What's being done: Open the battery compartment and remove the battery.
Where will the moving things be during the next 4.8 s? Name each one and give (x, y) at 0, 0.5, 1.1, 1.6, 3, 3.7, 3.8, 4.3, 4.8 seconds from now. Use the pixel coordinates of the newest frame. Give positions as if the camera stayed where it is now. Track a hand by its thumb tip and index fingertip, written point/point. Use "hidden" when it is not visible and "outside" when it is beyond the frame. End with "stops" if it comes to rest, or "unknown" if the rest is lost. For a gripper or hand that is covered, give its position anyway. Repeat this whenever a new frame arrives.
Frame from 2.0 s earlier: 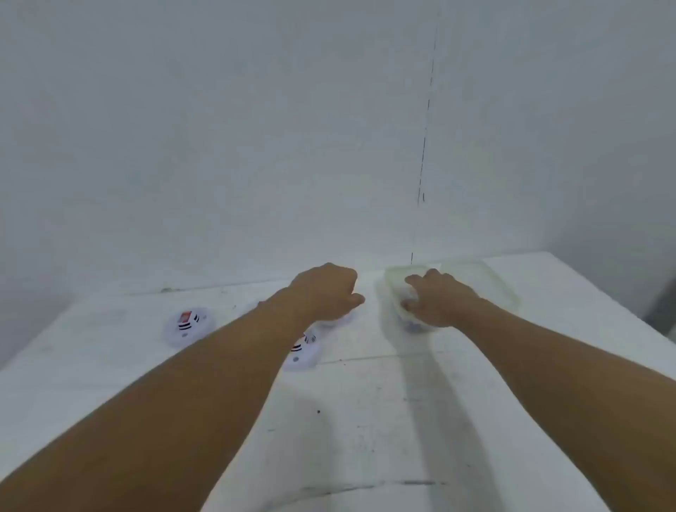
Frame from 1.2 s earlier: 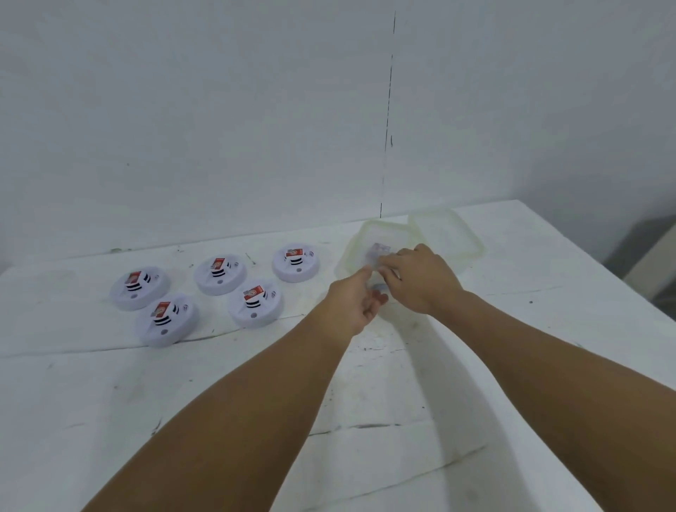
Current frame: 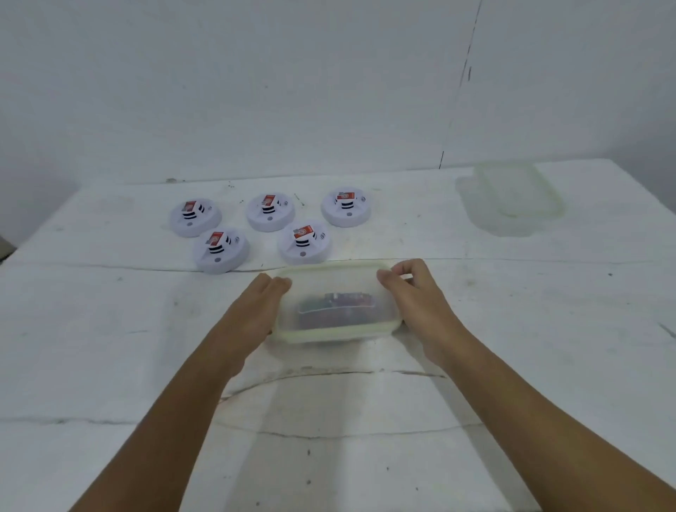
clear plastic tub of batteries: (337, 310) (333, 320) (335, 313) (334, 312) (341, 322) (350, 305) stops
green-rimmed plastic lid: (337, 301) (332, 312) (335, 305) (334, 305) (339, 315) (350, 296) stops
left hand: (285, 276)/(284, 299) (286, 277)/(262, 310) (294, 269)/(276, 299) (295, 267)/(267, 297) (306, 311)/(293, 336) (339, 261)/(332, 289) (339, 264)/(336, 289) (338, 265)/(320, 284) (338, 264)/(324, 282)
right hand: (384, 269)/(390, 277) (368, 274)/(395, 302) (369, 270)/(386, 300) (370, 268)/(381, 303) (354, 284)/(379, 294) (364, 258)/(385, 291) (363, 258)/(378, 291) (365, 258)/(380, 291) (358, 255)/(378, 290)

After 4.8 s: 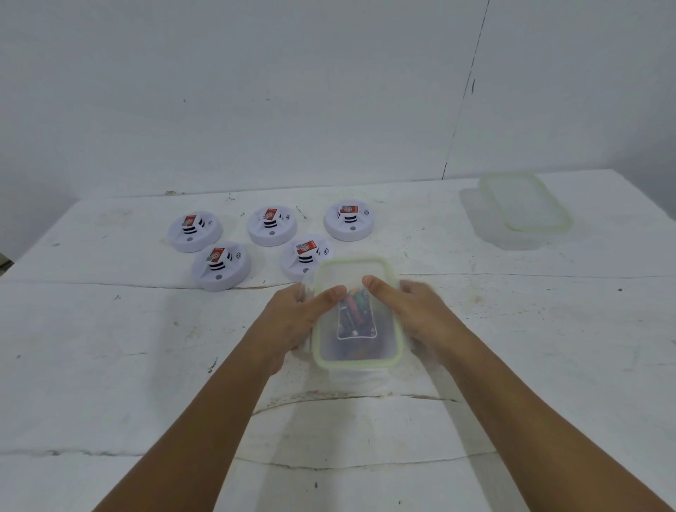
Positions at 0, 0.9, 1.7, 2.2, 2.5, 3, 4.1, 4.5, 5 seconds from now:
clear plastic tub of batteries: (357, 322) (352, 326) (321, 317) (367, 292) (401, 287) (394, 286) (438, 259) (437, 233) (439, 211)
green-rimmed plastic lid: (357, 312) (393, 265) (385, 297) (406, 315) (404, 329) (403, 331) (436, 297) (440, 269) (440, 244)
left hand: (345, 283)/(331, 301) (304, 266)/(300, 284) (282, 304)/(274, 316) (328, 275)/(322, 288) (369, 273)/(361, 282) (348, 268)/(340, 286) (396, 273)/(394, 257) (396, 256)/(390, 244) (407, 246)/(406, 228)
right hand: (367, 273)/(386, 308) (416, 230)/(440, 240) (386, 267)/(390, 295) (416, 283)/(416, 269) (412, 303)/(413, 278) (425, 290)/(420, 275) (475, 278)/(463, 277) (476, 244)/(464, 241) (470, 242)/(472, 258)

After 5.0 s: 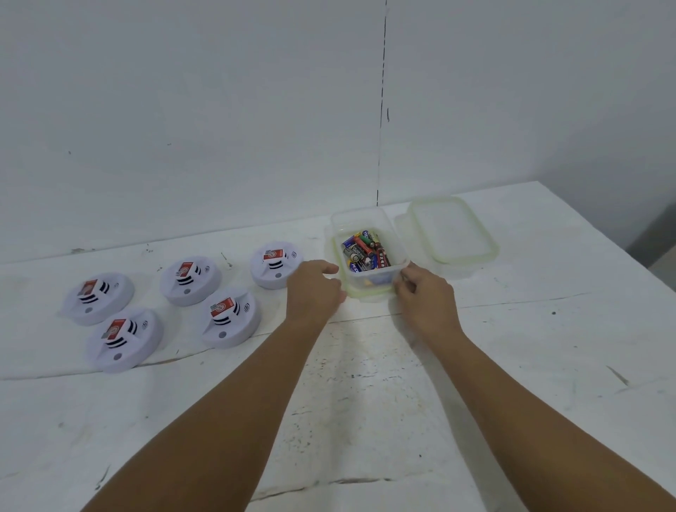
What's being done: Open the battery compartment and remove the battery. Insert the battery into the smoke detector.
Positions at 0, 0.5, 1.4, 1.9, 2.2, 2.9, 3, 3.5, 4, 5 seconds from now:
empty clear plastic tub: (451, 239) (451, 239) (456, 246) (463, 259) (448, 295) (284, 394) (281, 395) (284, 393) stops
green-rimmed plastic lid: (453, 229) (453, 229) (458, 233) (467, 246) (449, 284) (282, 385) (279, 387) (281, 384) stops
left hand: (338, 289)/(336, 269) (339, 287)/(335, 293) (437, 267)/(433, 287) (450, 272)/(447, 283) (417, 297)/(420, 307) (232, 349)/(243, 370) (231, 353)/(243, 369) (234, 351)/(242, 371) (230, 354)/(231, 368) (229, 350)/(226, 372)
right hand: (401, 278)/(405, 297) (423, 280)/(419, 272) (455, 266)/(459, 246) (483, 254)/(471, 251) (485, 263)/(491, 250) (316, 339)/(337, 353) (313, 341)/(340, 358) (318, 337)/(352, 364) (304, 346)/(336, 369) (278, 337)/(291, 342)

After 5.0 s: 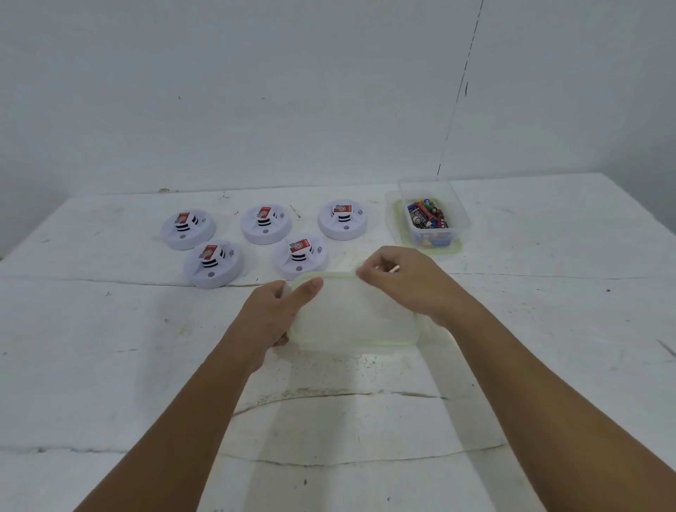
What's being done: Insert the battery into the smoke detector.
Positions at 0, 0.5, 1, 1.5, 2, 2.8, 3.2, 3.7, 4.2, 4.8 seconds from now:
empty clear plastic tub: (355, 319) (369, 345) (376, 324) (375, 322) (374, 321) (374, 313) (365, 306) (288, 275) (317, 288) (382, 292)
green-rimmed plastic lid: (355, 310) (368, 336) (375, 314) (376, 312) (374, 313) (381, 301) (403, 288) (424, 245) (384, 319) (393, 337)
left hand: (315, 274)/(303, 298) (312, 309)/(297, 353) (354, 286)/(348, 306) (353, 282)/(322, 305) (351, 282)/(316, 305) (329, 285)/(332, 293) (339, 286)/(336, 289) (255, 275)/(253, 277) (284, 273)/(282, 278) (360, 289)/(337, 280)
right hand: (358, 269)/(367, 276) (371, 294)/(374, 308) (376, 262)/(388, 282) (376, 263)/(381, 289) (377, 266)/(420, 289) (406, 267)/(409, 277) (435, 249)/(424, 249) (417, 244)/(434, 241) (367, 278)/(373, 290) (413, 284)/(402, 286)

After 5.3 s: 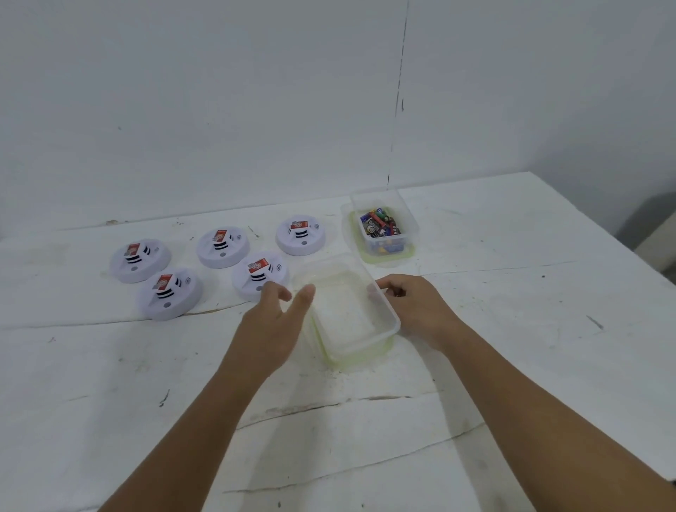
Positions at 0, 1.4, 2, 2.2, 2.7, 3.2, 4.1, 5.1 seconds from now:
empty clear plastic tub: (346, 307) (481, 262) (469, 223) (462, 220) stops
green-rimmed plastic lid: (355, 344) (476, 278) (468, 234) (461, 232) (455, 232) stops
white round smoke detector: (260, 274) (260, 274) (260, 274) (260, 274) (260, 274) (260, 274) (234, 251) (234, 250)
left hand: (309, 285)/(294, 300) (436, 278)/(433, 264) (457, 258)/(444, 240) (451, 249)/(436, 234) (430, 258)/(431, 252) (290, 282)/(286, 289) (212, 233)/(252, 231) (209, 215)/(241, 219)
right hand: (374, 296)/(365, 294) (539, 261)/(516, 272) (508, 206)/(504, 211) (498, 205)/(496, 208) (472, 226)/(475, 221) (325, 280)/(322, 283) (244, 254)/(252, 233) (222, 268)/(235, 223)

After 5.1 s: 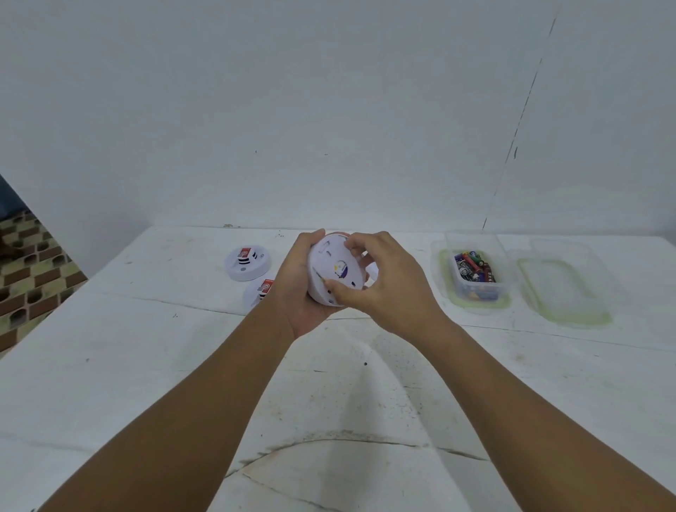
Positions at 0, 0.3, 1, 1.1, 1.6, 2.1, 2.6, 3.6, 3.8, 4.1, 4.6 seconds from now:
white round smoke detector: (336, 269) (338, 269) (338, 274) (338, 273) (336, 274) (317, 267) (314, 260) (327, 273) (329, 273) (328, 275) (330, 280)
white detector back plate: (339, 266) (341, 266) (342, 272) (343, 271) (346, 271) (377, 286) (362, 335) (376, 344) stops
blue and yellow 9V battery: hidden hidden hidden hidden hidden (329, 275) (326, 268) (342, 281) (343, 280) (343, 283) (345, 289)
left hand: (325, 235)/(352, 242) (327, 232)/(352, 242) (330, 239)/(357, 249) (329, 238)/(356, 249) (331, 237)/(357, 247) (301, 238)/(326, 241) (298, 232)/(322, 234) (316, 245)/(339, 246) (318, 244)/(341, 244) (316, 245)/(341, 247) (318, 250)/(344, 254)
right hand: (330, 284)/(346, 246) (328, 276)/(348, 245) (330, 293)/(344, 252) (330, 291)/(344, 250) (330, 289)/(343, 245) (361, 299)/(383, 270) (354, 335)/(368, 308) (341, 280)/(344, 266) (343, 277)/(345, 265) (338, 289)/(341, 269) (338, 299)/(346, 290)

